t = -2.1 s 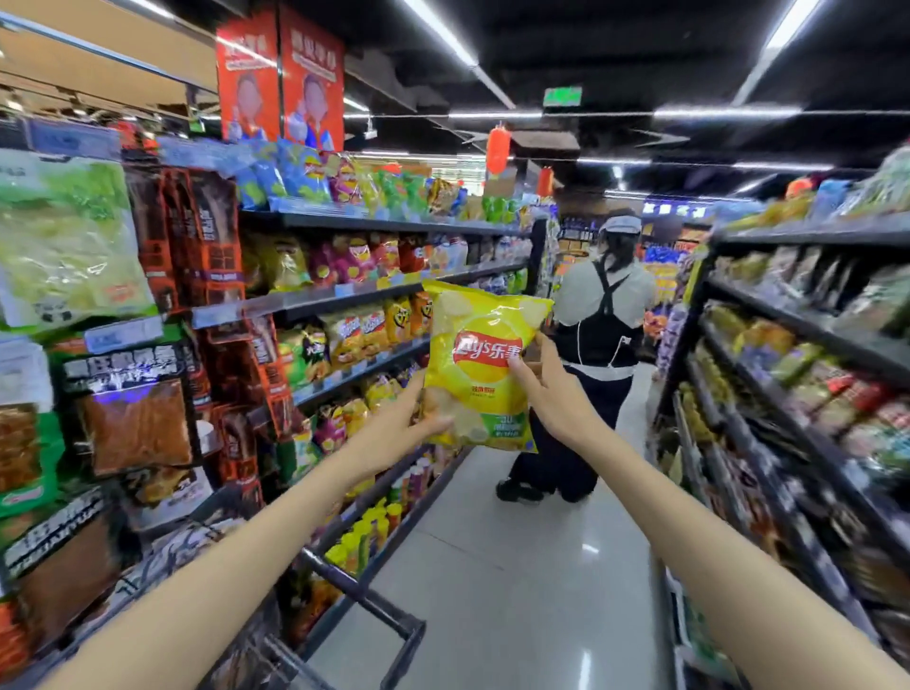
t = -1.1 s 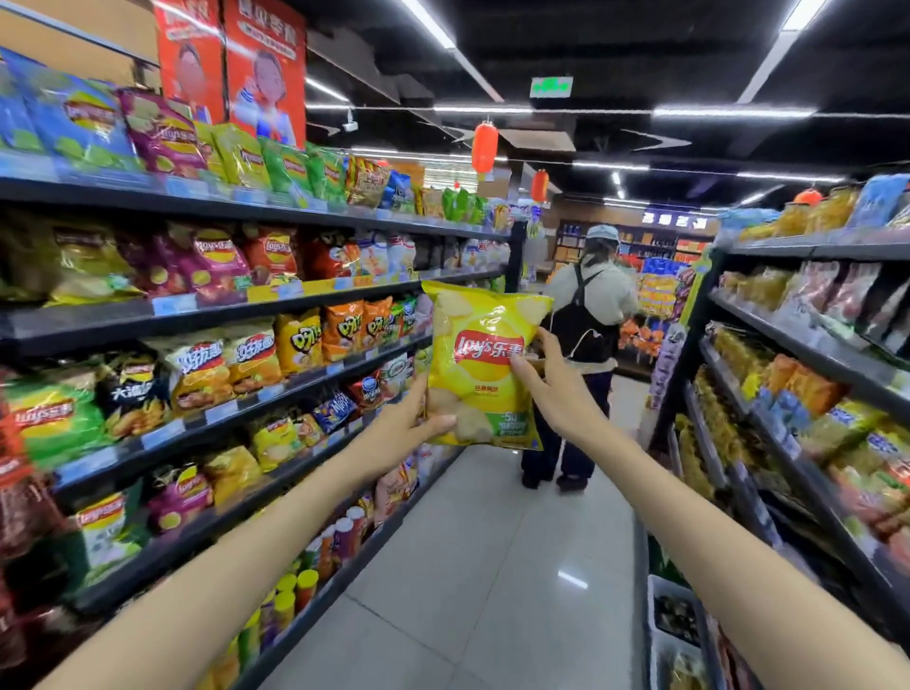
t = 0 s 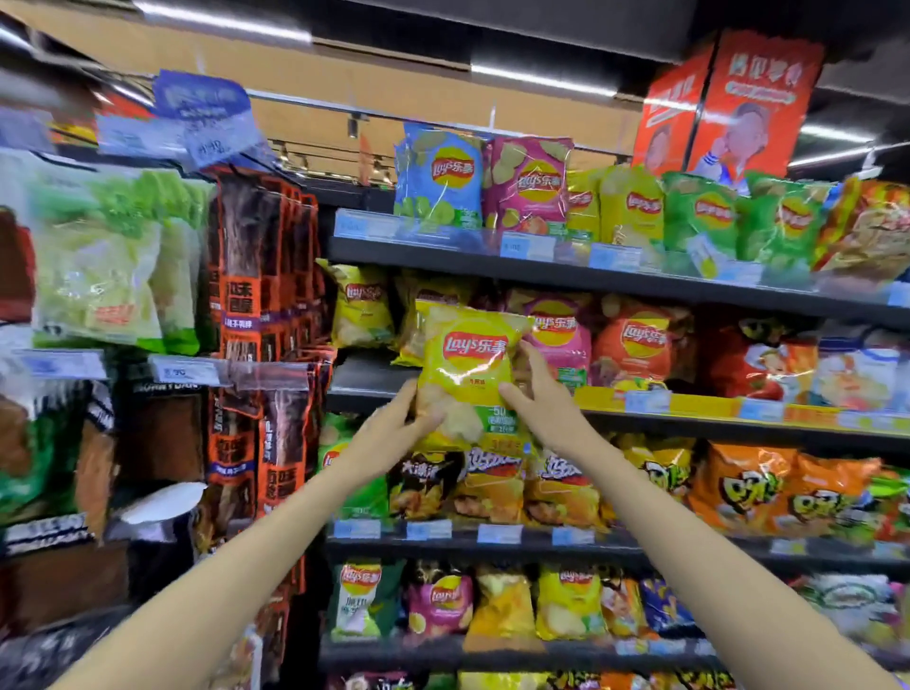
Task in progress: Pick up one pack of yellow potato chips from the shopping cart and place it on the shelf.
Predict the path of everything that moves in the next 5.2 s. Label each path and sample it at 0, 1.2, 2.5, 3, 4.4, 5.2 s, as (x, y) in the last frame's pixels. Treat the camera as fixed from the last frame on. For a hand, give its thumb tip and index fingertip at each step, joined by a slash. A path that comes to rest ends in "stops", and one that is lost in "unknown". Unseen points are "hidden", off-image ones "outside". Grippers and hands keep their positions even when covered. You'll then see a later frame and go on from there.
yellow Lay's chip bag: (471, 370) (371, 312) (389, 313) (409, 328) hidden hidden
left hand: (446, 407)/(427, 376) (344, 333)/(341, 325) (333, 348)/(323, 320) (149, 531)/(152, 497) unknown
right hand: (501, 380)/(521, 337) (383, 344)/(380, 299) (394, 343)/(382, 321) (268, 494)/(255, 476) unknown

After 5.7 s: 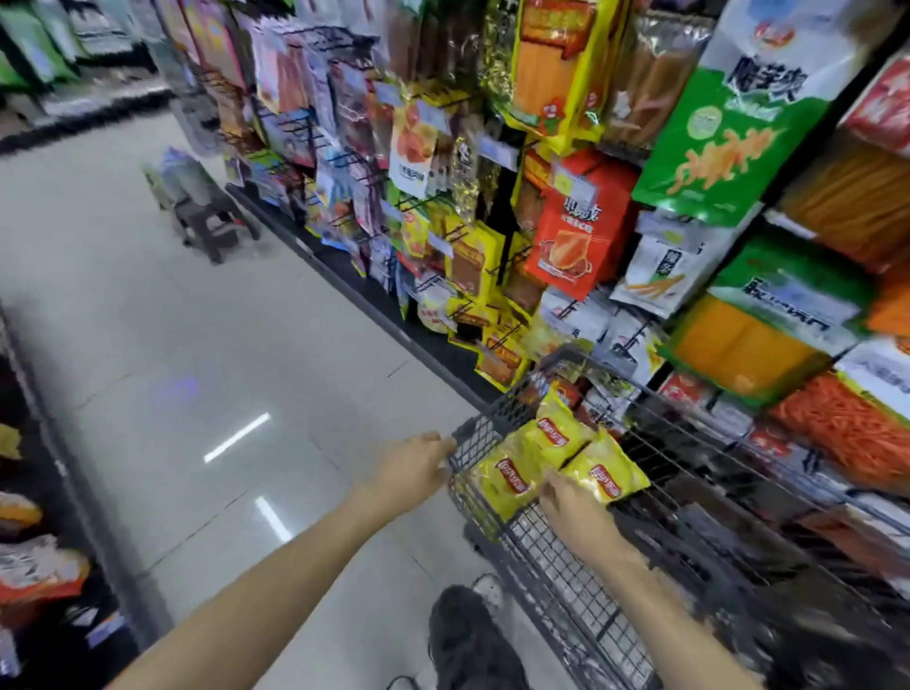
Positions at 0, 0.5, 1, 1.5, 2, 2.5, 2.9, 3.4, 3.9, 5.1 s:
yellow Lay's chip bag: (508, 478) (508, 478) (508, 478) (516, 485) (552, 472) (633, 446) (716, 495) outside hidden hidden
left hand: (447, 462)/(455, 444) (508, 451)/(518, 432) (490, 483)/(490, 452) (481, 487)/(494, 457) (524, 477)/(524, 452) (600, 442)/(607, 419) (669, 474)/(692, 459) outside unknown
right hand: (544, 496)/(539, 488) (588, 489)/(588, 476) (546, 515)/(546, 509) (519, 494)/(535, 497) (566, 481)/(580, 487) (650, 466)/(662, 477) (759, 548)/(760, 554) outside unknown

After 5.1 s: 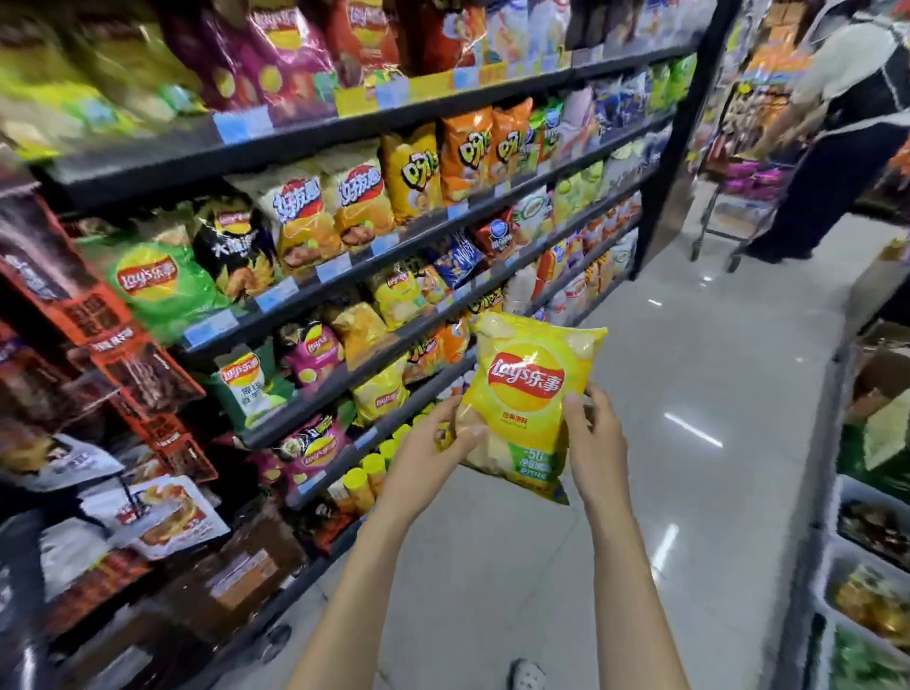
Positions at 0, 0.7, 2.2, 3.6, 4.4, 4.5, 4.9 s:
yellow Lay's chip bag: (523, 398) (238, 119) (28, 51) (83, 41) hidden hidden hidden
left hand: (483, 417)/(473, 387) (225, 181)/(208, 166) outside outside unknown
right hand: (566, 381)/(564, 371) (278, 114)/(271, 97) (65, 107)/(43, 10) (5, 268)/outside unknown

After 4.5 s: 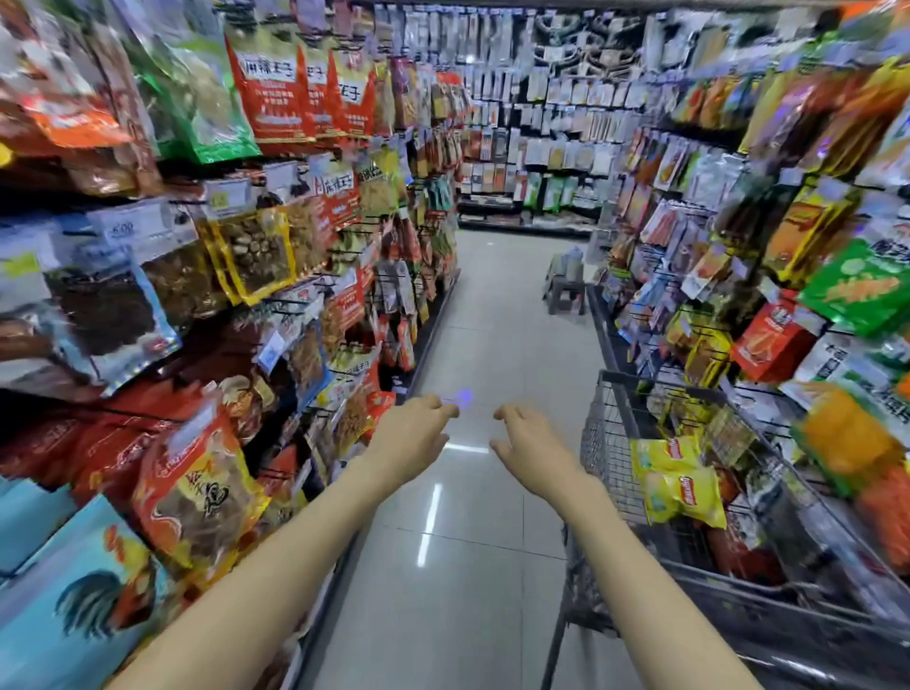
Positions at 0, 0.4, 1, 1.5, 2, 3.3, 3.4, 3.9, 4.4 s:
yellow Lay's chip bag: (668, 454) (668, 454) (668, 454) (668, 454) (668, 454) (664, 459) (663, 460) (668, 447) (675, 415)
left hand: (447, 431)/(456, 406) (448, 350)/(455, 336) (540, 309)/(548, 304) (615, 336)/(625, 341) (656, 387)/(671, 393) (646, 453)/(656, 446) (645, 453)/(657, 446) (643, 433)/(663, 432) (648, 396)/(678, 403)
right hand: (495, 439)/(499, 415) (487, 355)/(489, 343) (564, 325)/(569, 320) (642, 363)/(650, 364) (687, 411)/(694, 415) (671, 459)/(683, 481) (669, 461)/(682, 482) (674, 445)/(690, 472) (684, 407)/(687, 434)

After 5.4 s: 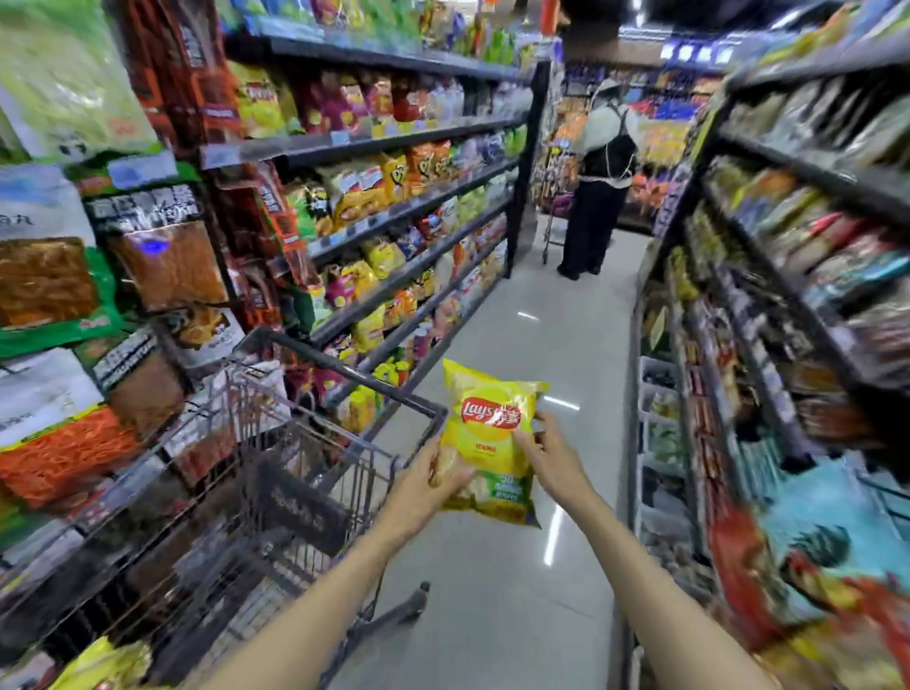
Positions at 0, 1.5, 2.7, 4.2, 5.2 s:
yellow Lay's chip bag: (489, 440) (457, 192) (332, 90) (341, 91) (389, 95)
left hand: (477, 472)/(463, 441) (453, 202)/(430, 195) (315, 100)/(291, 103) (318, 122)/(295, 99) (428, 244)/(412, 237)
right hand: (516, 427)/(523, 421) (460, 186)/(461, 178) (322, 113)/(313, 88) (333, 119)/(324, 95) (419, 233)/(404, 228)

